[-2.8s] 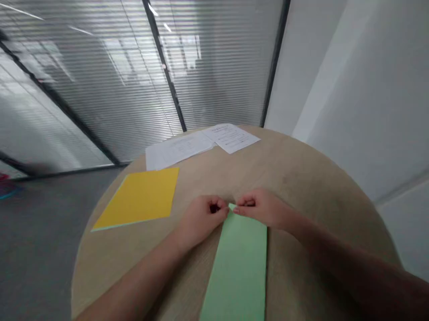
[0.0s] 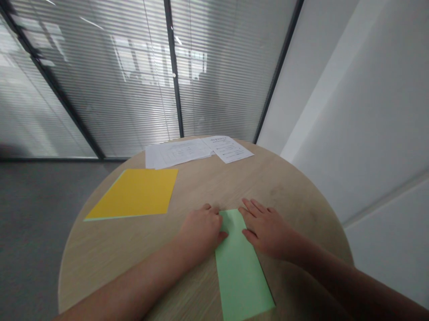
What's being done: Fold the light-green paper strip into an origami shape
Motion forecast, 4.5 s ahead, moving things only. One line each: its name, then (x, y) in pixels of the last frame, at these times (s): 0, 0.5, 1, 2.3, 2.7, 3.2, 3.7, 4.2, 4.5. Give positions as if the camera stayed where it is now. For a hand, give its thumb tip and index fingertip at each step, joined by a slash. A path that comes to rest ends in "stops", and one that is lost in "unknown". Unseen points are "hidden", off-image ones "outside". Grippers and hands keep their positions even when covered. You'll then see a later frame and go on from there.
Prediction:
light-green folded paper strip: (240, 259) (243, 257) (245, 234) (234, 204) (242, 260) (245, 254) (244, 255) (244, 250) (238, 226)
left hand: (223, 233)/(218, 231) (223, 233)/(217, 230) (224, 234)/(216, 227) (220, 194)/(219, 183) (227, 214)/(222, 225) (227, 213)/(220, 225) (227, 214)/(223, 225) (224, 210)/(221, 219) (217, 197)/(212, 206)
right hand: (246, 230)/(239, 210) (254, 239)/(246, 222) (263, 237)/(261, 214) (238, 183)/(234, 193) (232, 236)/(248, 237) (230, 219)/(233, 227) (232, 218)/(233, 226) (232, 217)/(233, 223) (238, 206)/(242, 218)

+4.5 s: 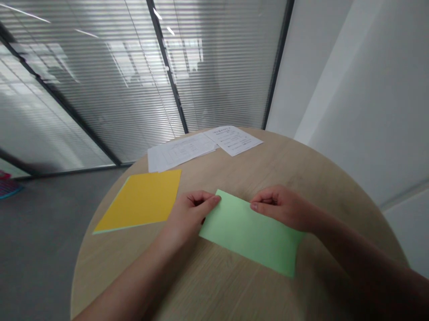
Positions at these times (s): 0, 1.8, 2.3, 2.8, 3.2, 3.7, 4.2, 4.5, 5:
light-green folded paper strip: (251, 231) (234, 188) (235, 188) (234, 189) (237, 190) (238, 192) (240, 191) (235, 191) (234, 201)
left hand: (222, 199)/(219, 208) (192, 183)/(185, 181) unknown
right hand: (248, 207)/(255, 219) (280, 171)/(287, 184) (281, 171)/(284, 183) (279, 170)/(283, 180) (274, 169)/(284, 182) unknown

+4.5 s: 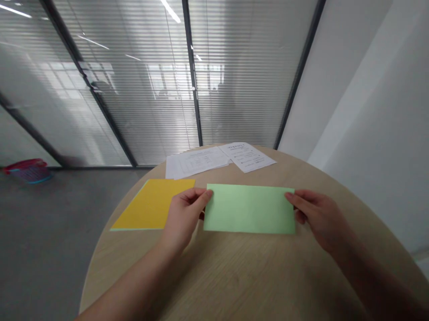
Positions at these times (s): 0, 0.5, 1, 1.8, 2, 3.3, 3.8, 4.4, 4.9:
light-green folded paper strip: (249, 209) (244, 218) (243, 220) (241, 220) (242, 220) stops
left hand: (214, 193)/(212, 200) (212, 208)/(212, 213) (211, 208)/(210, 208) (224, 211)/(225, 213) (235, 209)/(226, 208) (226, 231)/(229, 211) (207, 233)/(226, 209) (222, 216)/(225, 209) (247, 229)/(233, 213)
right hand: (283, 194)/(289, 206) (269, 204)/(270, 210) (268, 209)/(269, 211) (260, 212)/(262, 215) (255, 211)/(261, 214) (268, 232)/(260, 213) (279, 232)/(262, 215) (273, 221)/(263, 218) (253, 230)/(261, 219)

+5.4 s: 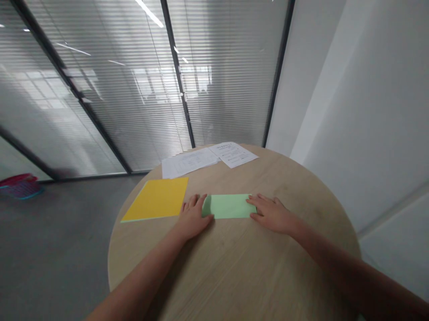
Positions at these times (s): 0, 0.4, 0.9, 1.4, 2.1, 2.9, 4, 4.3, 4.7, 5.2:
light-green folded paper strip: (229, 206) (221, 201) (232, 201) (233, 201) (240, 209) (233, 231) (234, 230) (234, 229) (234, 227) (229, 226)
left hand: (210, 215)/(205, 196) (195, 212)/(199, 195) (219, 215)/(220, 207) (224, 216)/(221, 205) (232, 227)/(232, 207) (230, 223)/(229, 212) (230, 221)/(230, 212) (229, 221)/(229, 210) (229, 218)/(229, 209) (227, 213)/(224, 223)
right hand: (253, 215)/(247, 201) (262, 208)/(254, 193) (247, 197)/(250, 191) (248, 194)/(252, 187) (250, 197)/(251, 180) (253, 198)/(251, 182) (251, 193)/(249, 184) (250, 192)/(249, 182) (246, 207)/(243, 190) (245, 201)/(246, 203)

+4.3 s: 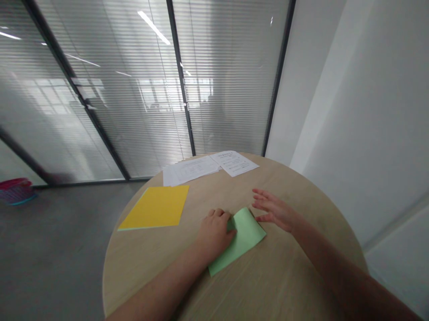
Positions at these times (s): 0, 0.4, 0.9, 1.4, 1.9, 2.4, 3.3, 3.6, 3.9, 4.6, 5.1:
left hand: (232, 231)/(231, 220) (232, 228)/(231, 219) (230, 223)/(227, 233) (231, 220)/(221, 239) (232, 228)/(234, 230) unknown
right hand: (253, 201)/(251, 191) (248, 217)/(245, 199) (249, 211)/(249, 213) (250, 206)/(252, 212) (252, 203)/(253, 207) (251, 204)/(252, 207) (250, 204)/(251, 207) (250, 204)/(251, 207) (251, 203)/(252, 206) (253, 199)/(253, 203) (254, 196)/(250, 200)

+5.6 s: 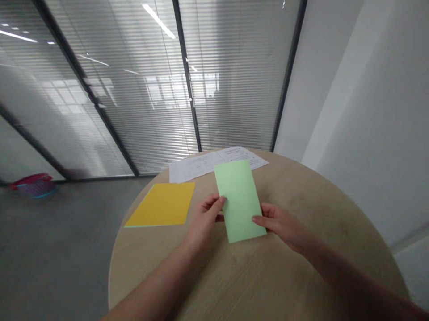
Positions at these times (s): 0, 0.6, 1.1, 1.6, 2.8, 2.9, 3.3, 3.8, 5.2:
light-green folded paper strip: (240, 201) (242, 212) (241, 220) (249, 228) (243, 230) (243, 231) (242, 229) (243, 228) (252, 229)
left hand: (226, 197)/(227, 199) (225, 204)/(221, 196) (220, 202)/(219, 208) (241, 231)/(248, 230) (239, 215)/(239, 215) (236, 215)/(234, 217) (221, 216)/(218, 222) (213, 215)/(211, 218) (222, 215)/(224, 218)
right hand: (251, 220)/(248, 219) (263, 205)/(261, 194) (262, 206)/(260, 204) (263, 215)/(257, 205) (256, 213)/(254, 217) (255, 213)/(254, 217) (256, 213)/(253, 217) (256, 214)/(253, 217) (264, 217)/(266, 217)

